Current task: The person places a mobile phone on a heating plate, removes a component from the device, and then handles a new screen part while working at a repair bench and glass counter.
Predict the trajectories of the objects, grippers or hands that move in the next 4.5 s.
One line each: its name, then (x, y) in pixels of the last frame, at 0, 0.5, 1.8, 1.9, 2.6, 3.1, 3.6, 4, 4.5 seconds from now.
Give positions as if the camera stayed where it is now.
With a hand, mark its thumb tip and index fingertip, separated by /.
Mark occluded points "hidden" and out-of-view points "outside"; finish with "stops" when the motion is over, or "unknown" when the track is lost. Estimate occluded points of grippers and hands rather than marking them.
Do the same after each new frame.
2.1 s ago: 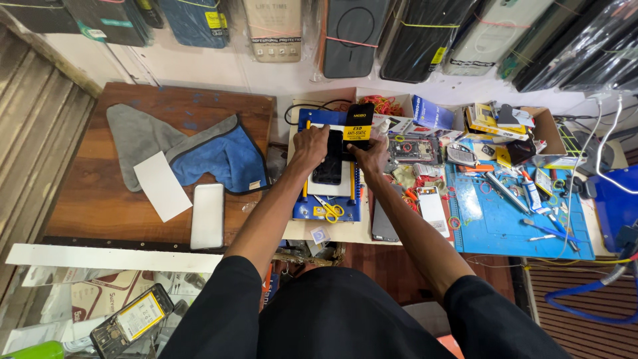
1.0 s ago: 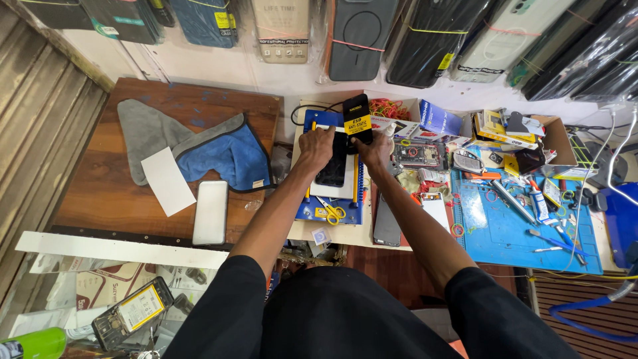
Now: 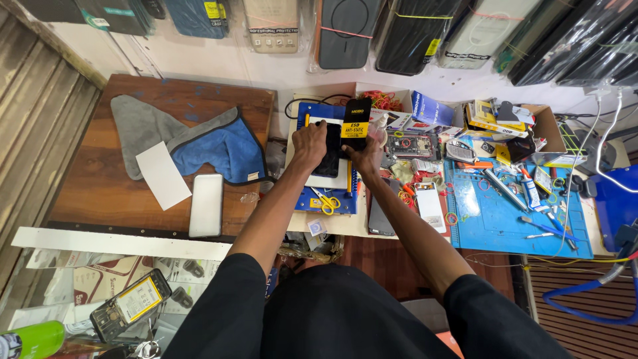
black screen protector with yellow label: (355, 127) (354, 137) (364, 163) (364, 164) (353, 165) (348, 163) (353, 150) (356, 143) (363, 148)
left hand: (317, 137)/(321, 124) (317, 142)/(318, 131) (316, 178)/(312, 150) (314, 178)/(310, 154) (300, 159)/(301, 148) (300, 162)/(299, 149) (313, 167)/(304, 151) (322, 160)/(310, 146) (344, 165)/(319, 161)
right hand: (344, 148)/(355, 141) (342, 157)/(351, 148) (340, 176)/(350, 173) (339, 177)/(349, 174) (333, 177)/(341, 174) (333, 178)/(341, 172) (343, 166)/(354, 159) (346, 161)/(357, 154) (347, 169)/(355, 162)

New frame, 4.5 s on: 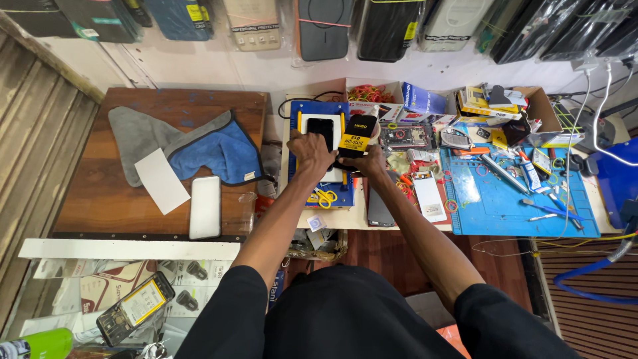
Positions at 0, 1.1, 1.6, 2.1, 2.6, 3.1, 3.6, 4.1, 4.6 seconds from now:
black screen protector with yellow label: (355, 140) (358, 141) (345, 130) (342, 110) (327, 95) (301, 93) (290, 104) (284, 120) (283, 130)
left hand: (339, 158)/(313, 156) (337, 155)/(318, 150) (320, 137)/(308, 139) (316, 125)/(306, 118) (308, 118)/(302, 113) (287, 98)/(287, 92) (271, 106)/(269, 93) (266, 124)/(267, 112) (267, 138)/(269, 126)
right hand: (341, 162)/(349, 154) (342, 161)/(350, 154) (336, 149)/(343, 141) (342, 130)/(348, 120) (335, 112)/(342, 99) (322, 110)/(317, 88) (311, 108)/(303, 96) (304, 108)/(290, 96) (310, 115)/(292, 103)

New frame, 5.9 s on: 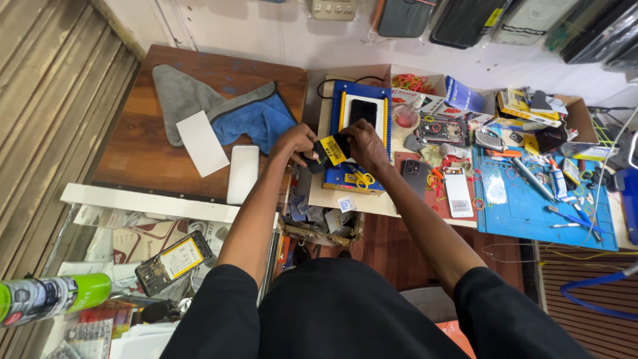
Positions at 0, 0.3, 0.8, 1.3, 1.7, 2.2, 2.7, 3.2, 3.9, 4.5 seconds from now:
black smartphone: (362, 122) (362, 122) (362, 122) (362, 122) (362, 122) (362, 122) (361, 123) (361, 123) (366, 140) (377, 141)
black screen protector with yellow label: (331, 151) (331, 158) (373, 154) (404, 171) (430, 186) stops
left hand: (315, 157)/(317, 143) (315, 161)/(324, 149) (360, 129)/(343, 129) (380, 151)/(361, 126) (382, 148)/(361, 125) (385, 148)/(364, 134) (375, 146)/(362, 132) (381, 151)/(356, 128) (384, 167)/(357, 143) (379, 161)/(380, 155)
right hand: (350, 138)/(343, 133) (336, 163)/(336, 145) (388, 153)/(385, 142) (399, 176)/(407, 164) (377, 205)/(389, 180) (379, 206)/(391, 186) (382, 204)/(389, 190) (382, 202)/(387, 190) (381, 196)/(381, 180) (379, 199)/(379, 178)

